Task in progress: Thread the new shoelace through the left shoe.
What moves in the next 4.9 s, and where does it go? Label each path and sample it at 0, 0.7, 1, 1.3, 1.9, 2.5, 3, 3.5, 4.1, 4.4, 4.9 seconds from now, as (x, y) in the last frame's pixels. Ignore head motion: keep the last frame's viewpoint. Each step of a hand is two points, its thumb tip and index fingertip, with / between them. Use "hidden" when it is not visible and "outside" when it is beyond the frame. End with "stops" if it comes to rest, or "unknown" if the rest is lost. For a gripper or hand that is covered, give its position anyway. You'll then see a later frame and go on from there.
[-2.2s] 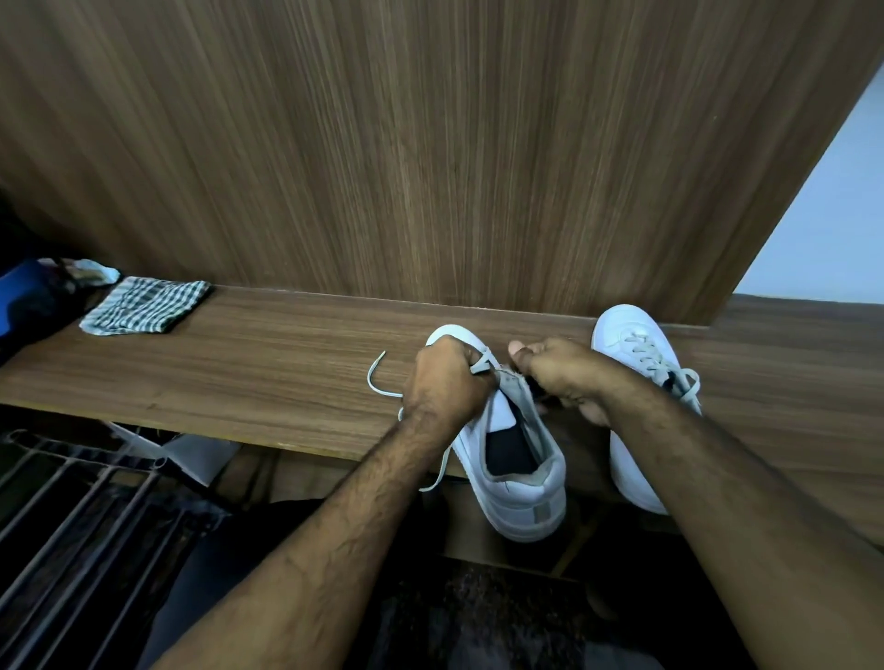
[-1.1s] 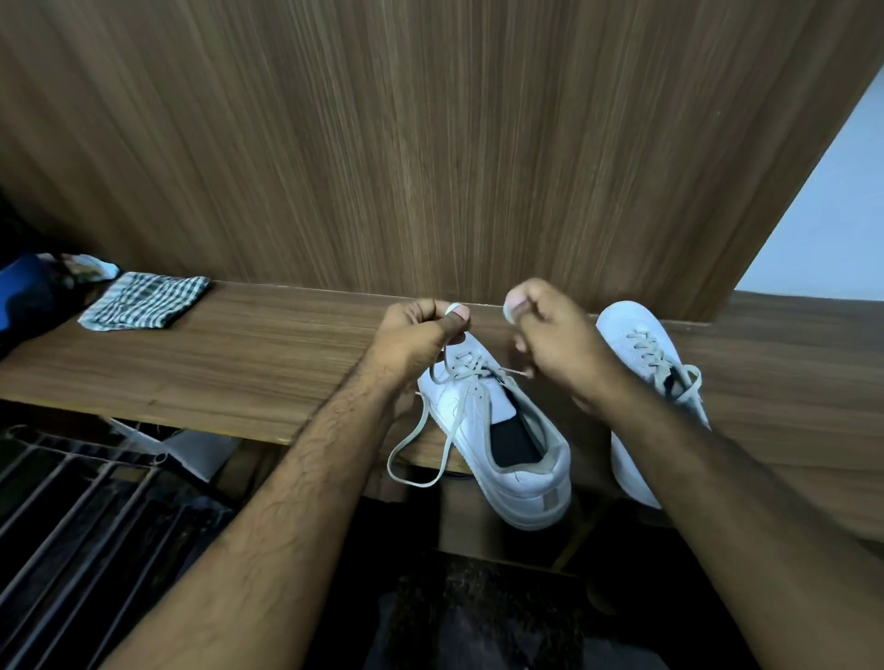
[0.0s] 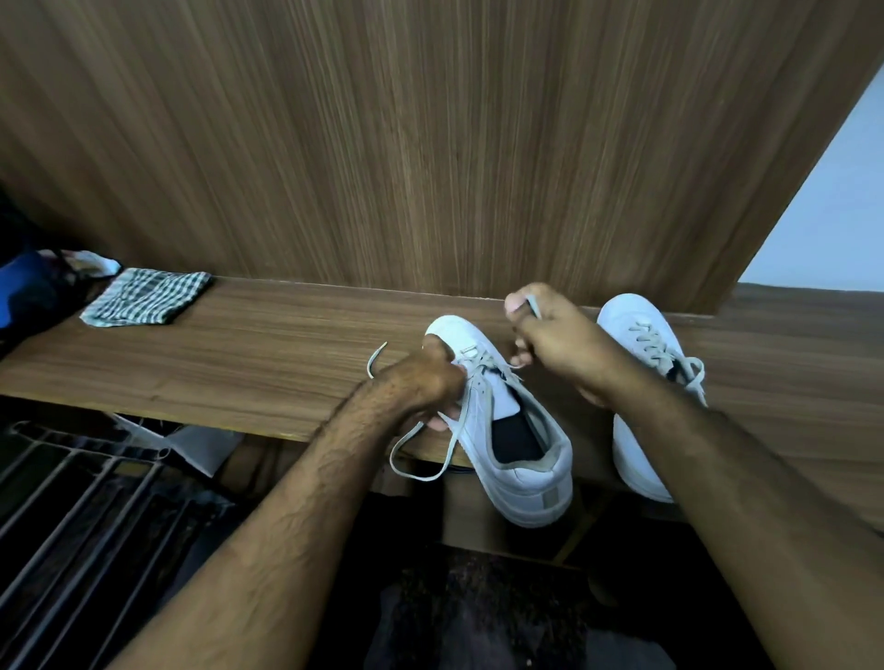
left hand: (460, 370)/(455, 360) (436, 419)/(439, 398) (464, 402)/(446, 421) (509, 353)/(486, 288) (427, 310)/(438, 313) (473, 333)/(442, 313) (457, 403)/(468, 392) (447, 405)/(466, 394) (448, 402)/(462, 396) (449, 388)/(467, 386) (432, 363)/(446, 367)

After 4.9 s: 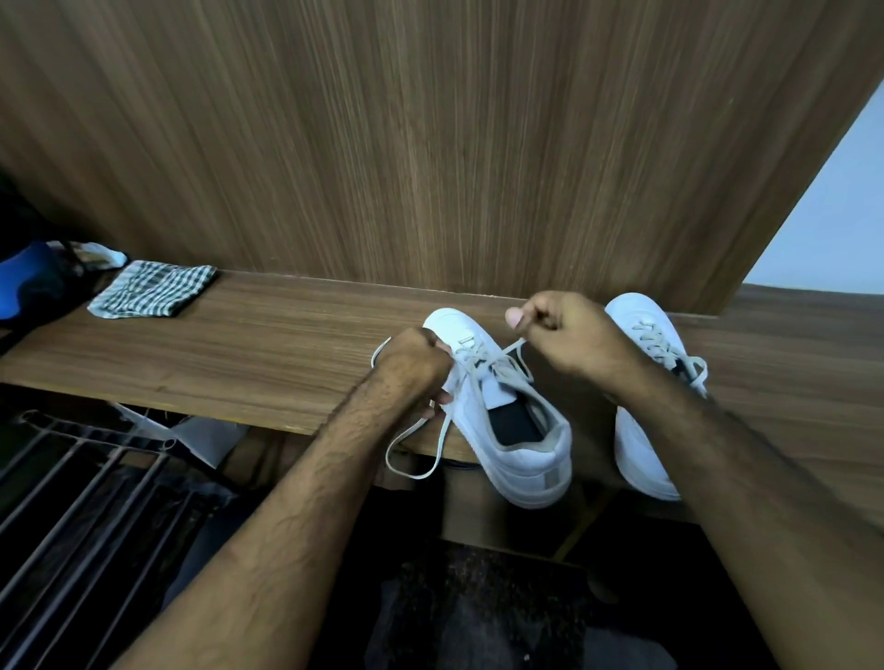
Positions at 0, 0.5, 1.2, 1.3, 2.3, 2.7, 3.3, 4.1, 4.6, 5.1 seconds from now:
white sneaker: (499, 409) (472, 405) (470, 406) (470, 406) (472, 413) stops
white shoelace: (479, 362) (461, 356) (461, 352) (461, 353) (445, 371) (443, 371) (433, 390) (437, 361) (438, 363) (432, 356)
left hand: (436, 358)/(450, 363) (439, 339)/(425, 361) (449, 361)/(431, 374) (450, 354)/(434, 375) (438, 372)/(433, 391) (422, 382)/(422, 390) (454, 373)/(454, 374) (310, 253)/(377, 264) (434, 277)/(435, 305) (407, 292)/(373, 264)
right hand: (506, 313)/(521, 337) (506, 294)/(525, 316) (481, 345)/(483, 344) (481, 339)/(480, 342) (479, 361)/(471, 356) (480, 359)/(476, 361) (474, 358)/(474, 362) (522, 249)/(512, 309) (443, 306)/(437, 307) (432, 359)/(442, 339)

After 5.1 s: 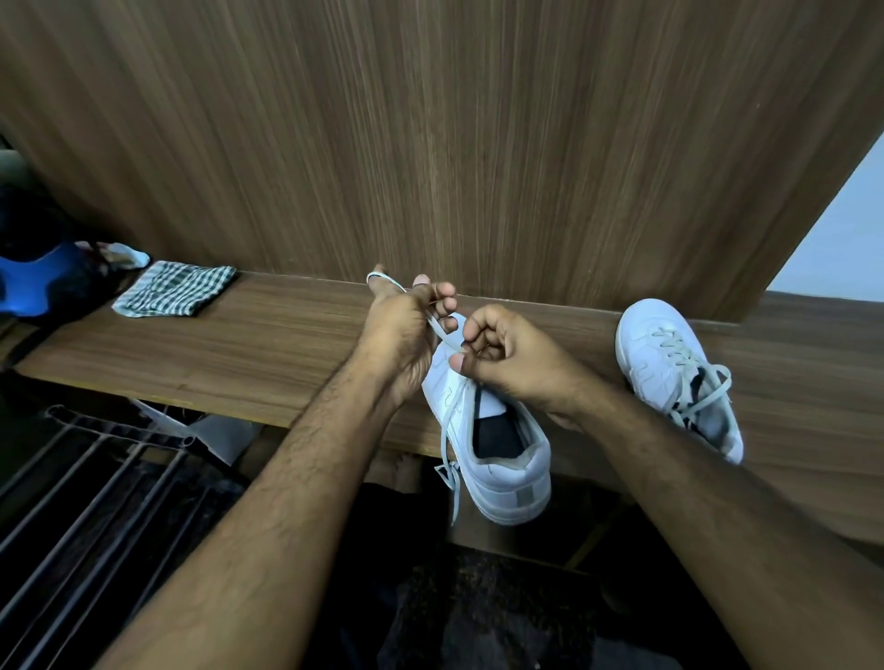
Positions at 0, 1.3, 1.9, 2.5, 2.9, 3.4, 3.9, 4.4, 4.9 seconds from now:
white shoelace: (450, 359) (463, 372) (481, 357) (485, 360) (493, 366) (491, 364) (472, 367) (475, 360) (485, 365)
left hand: (427, 295)/(392, 267) (468, 348)/(468, 360) (481, 369)/(474, 384) (489, 366)/(475, 375) (493, 360)/(482, 363) (489, 366)/(482, 376) (460, 302)/(458, 294) (434, 258)/(470, 304) (460, 313)/(447, 364)
right hand: (451, 362)/(462, 342) (474, 380)/(484, 366) (509, 367)/(518, 380) (509, 364)/(505, 376) (509, 359)/(504, 378) (508, 341)/(505, 370) (518, 286)/(513, 301) (536, 268)/(525, 287) (527, 282)/(515, 298)

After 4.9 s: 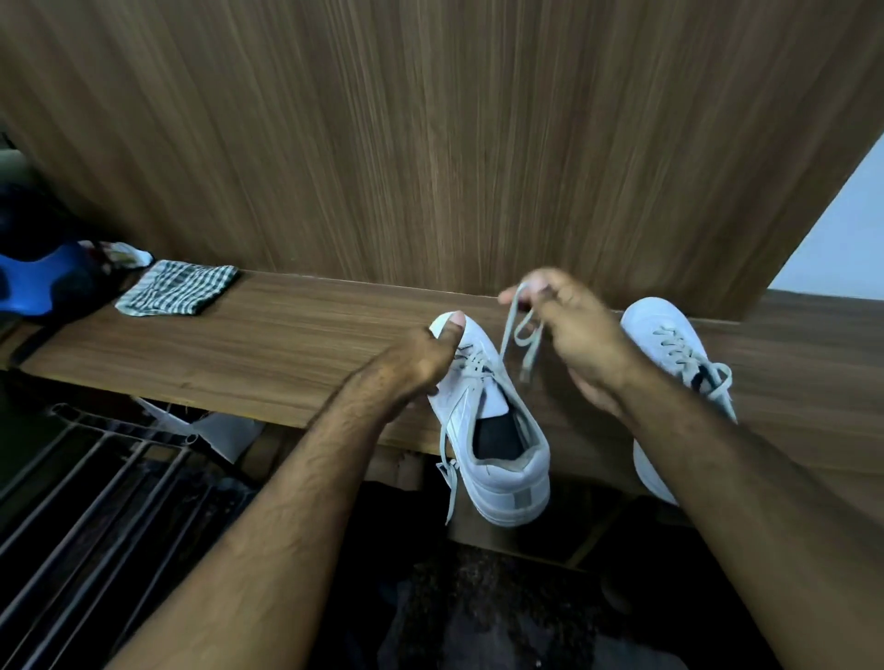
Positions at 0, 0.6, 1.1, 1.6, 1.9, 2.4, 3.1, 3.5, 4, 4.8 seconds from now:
white shoelace: (486, 363) (481, 369) (484, 373) (470, 364) (471, 367) (472, 364) (467, 376) (476, 367) (465, 373) (465, 371)
left hand: (461, 312)/(448, 363) (467, 398)/(458, 405) (498, 310)/(497, 312) (409, 226)/(440, 229) (460, 317)/(451, 335) (463, 325)/(453, 342) (472, 334)/(460, 322) (479, 417)/(463, 394) (449, 390)/(457, 383) (449, 389)/(459, 394)
right hand: (528, 280)/(516, 296) (504, 372)/(507, 367) (506, 320)/(510, 328) (523, 291)/(517, 293) (537, 259)/(512, 272) (526, 269)/(517, 265) (482, 377)/(491, 386) (506, 365)/(499, 372) (474, 367)/(480, 371) (457, 367)/(481, 380)

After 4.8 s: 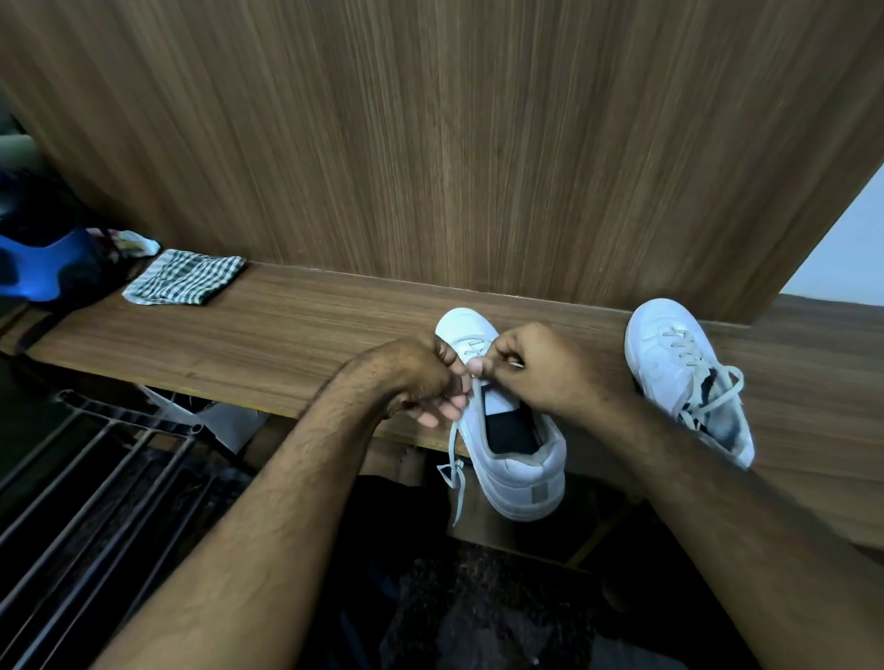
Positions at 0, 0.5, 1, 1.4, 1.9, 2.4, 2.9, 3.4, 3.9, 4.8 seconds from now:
white shoelace: (474, 367) (501, 359) (506, 364) (502, 360) (507, 365) (494, 368) (486, 379) (493, 351) (469, 322) (481, 366)
left hand: (457, 385)/(467, 391) (458, 349)/(478, 353) (464, 342)/(459, 359) (448, 295)/(439, 309) (487, 376)/(479, 386) (497, 353)/(471, 358) (478, 385)/(464, 387) (469, 261)/(534, 307) (388, 229)/(459, 258) (518, 310)/(502, 345)
right hand: (466, 364)/(490, 377) (512, 328)/(542, 341) (528, 304)/(568, 344) (513, 360)/(516, 344) (545, 343)/(527, 349) (511, 390)/(515, 357) (526, 387)/(519, 366) (521, 295)/(493, 316) (516, 272)/(516, 317) (520, 335)/(504, 328)

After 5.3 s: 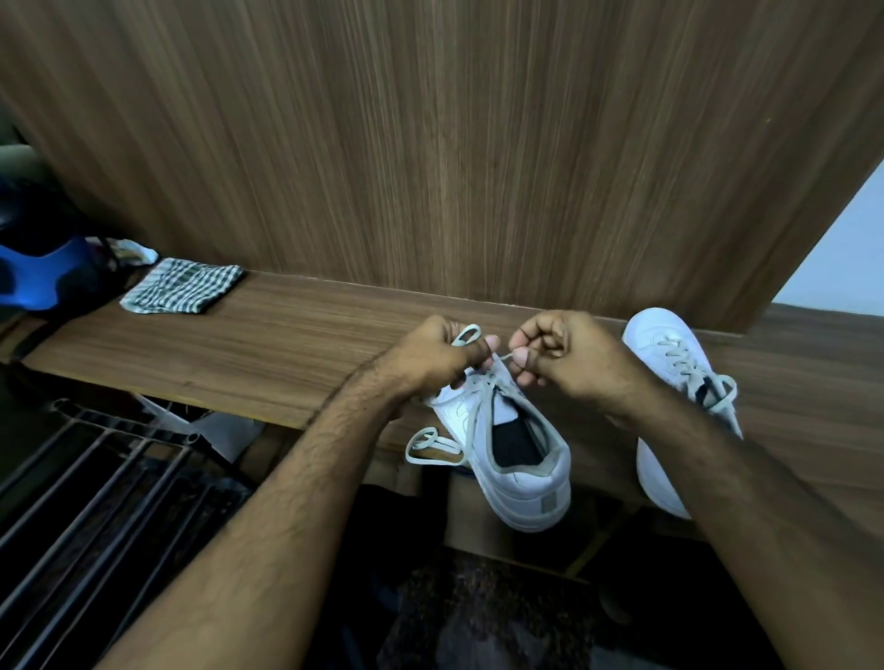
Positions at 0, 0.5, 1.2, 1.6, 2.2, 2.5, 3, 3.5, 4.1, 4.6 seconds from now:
white shoelace: (477, 373) (474, 368) (493, 375) (507, 381) (491, 368) (491, 367) (496, 383) (496, 383) (517, 385) (493, 393)
left hand: (499, 343)/(485, 370) (498, 355)/(484, 375) (497, 381)/(476, 398) (511, 377)/(487, 390) (516, 381)/(487, 389) (522, 388)/(490, 384) (488, 312)/(484, 356) (474, 297)/(480, 346) (492, 358)/(468, 389) (498, 411)/(485, 420)
right hand: (515, 354)/(512, 353) (509, 386)/(511, 375) (518, 372)/(529, 393) (520, 368)/(530, 393) (522, 385)/(516, 393) (523, 375)/(518, 390) (535, 344)/(535, 365) (556, 277)/(557, 310) (565, 266)/(561, 309) (518, 367)/(523, 386)

